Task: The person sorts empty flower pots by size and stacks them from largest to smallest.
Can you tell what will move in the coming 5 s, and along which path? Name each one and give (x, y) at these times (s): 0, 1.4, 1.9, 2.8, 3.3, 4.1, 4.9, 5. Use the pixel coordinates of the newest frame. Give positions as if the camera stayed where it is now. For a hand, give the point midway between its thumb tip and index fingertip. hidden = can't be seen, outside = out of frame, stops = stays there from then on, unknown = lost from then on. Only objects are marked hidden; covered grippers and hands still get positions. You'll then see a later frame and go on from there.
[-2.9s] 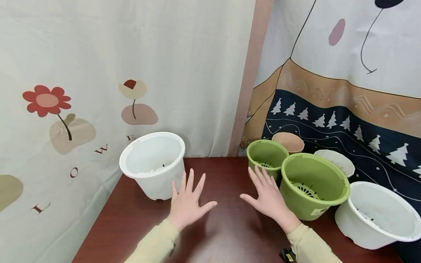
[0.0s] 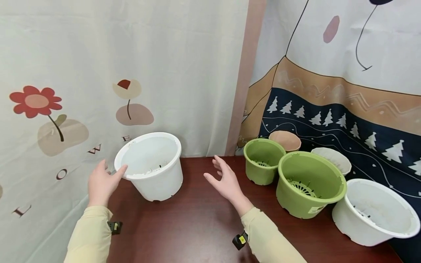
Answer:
large white flower pot: (151, 166) (151, 166) (150, 166) (159, 171) (169, 173) (191, 173) (216, 177) (219, 177)
left hand: (108, 164) (114, 169) (112, 171) (119, 166) (128, 165) (150, 164) (178, 166) (181, 166)
right hand: (204, 165) (196, 162) (193, 160) (192, 159) (197, 159) (216, 160) (243, 165) (245, 165)

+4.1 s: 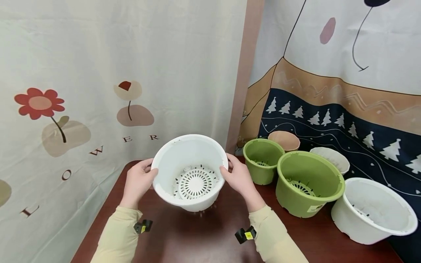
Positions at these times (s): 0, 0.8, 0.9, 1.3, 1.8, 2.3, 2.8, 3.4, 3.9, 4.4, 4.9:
large white flower pot: (191, 172) (216, 176) (219, 177) (223, 178) (225, 179) stops
left hand: (150, 164) (178, 166) (181, 166) (186, 167) (189, 166) stops
right hand: (216, 160) (242, 164) (245, 165) (248, 166) (249, 167) (250, 165) (251, 165) (252, 164) (257, 162) (260, 160) (269, 161)

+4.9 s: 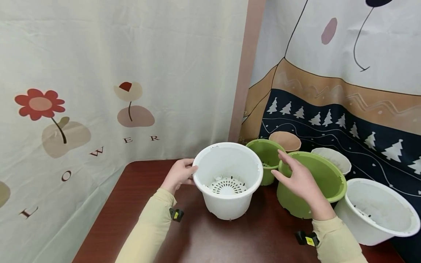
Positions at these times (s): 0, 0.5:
right hand: (270, 161) (279, 160)

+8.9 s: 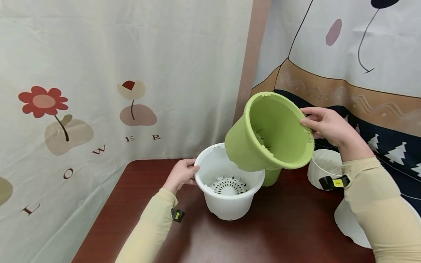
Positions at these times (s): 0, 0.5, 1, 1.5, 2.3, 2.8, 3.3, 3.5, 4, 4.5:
large green flower pot: (270, 134) (257, 139) (248, 148) (241, 155) (235, 162) (232, 165) (230, 167) stops
right hand: (294, 116) (278, 121) (265, 129) (257, 135) (250, 144) (247, 147) stops

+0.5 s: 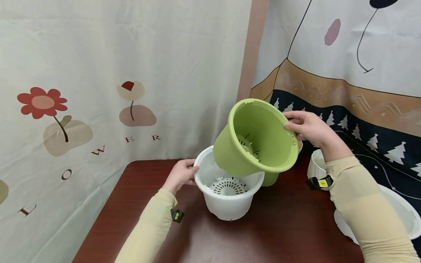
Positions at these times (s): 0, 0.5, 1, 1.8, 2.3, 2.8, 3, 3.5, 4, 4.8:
large green flower pot: (257, 139) (247, 149) (241, 155) (235, 162) (232, 165) (230, 168) stops
right hand: (277, 121) (264, 129) (257, 135) (249, 144) (246, 147) stops

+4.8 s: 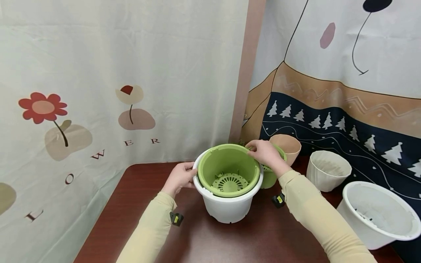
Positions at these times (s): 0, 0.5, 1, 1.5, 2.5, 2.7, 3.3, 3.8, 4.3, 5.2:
right hand: (241, 150) (241, 151) (242, 151) (244, 152) (259, 154) (262, 155) (276, 159) (291, 161) (305, 163) (342, 166)

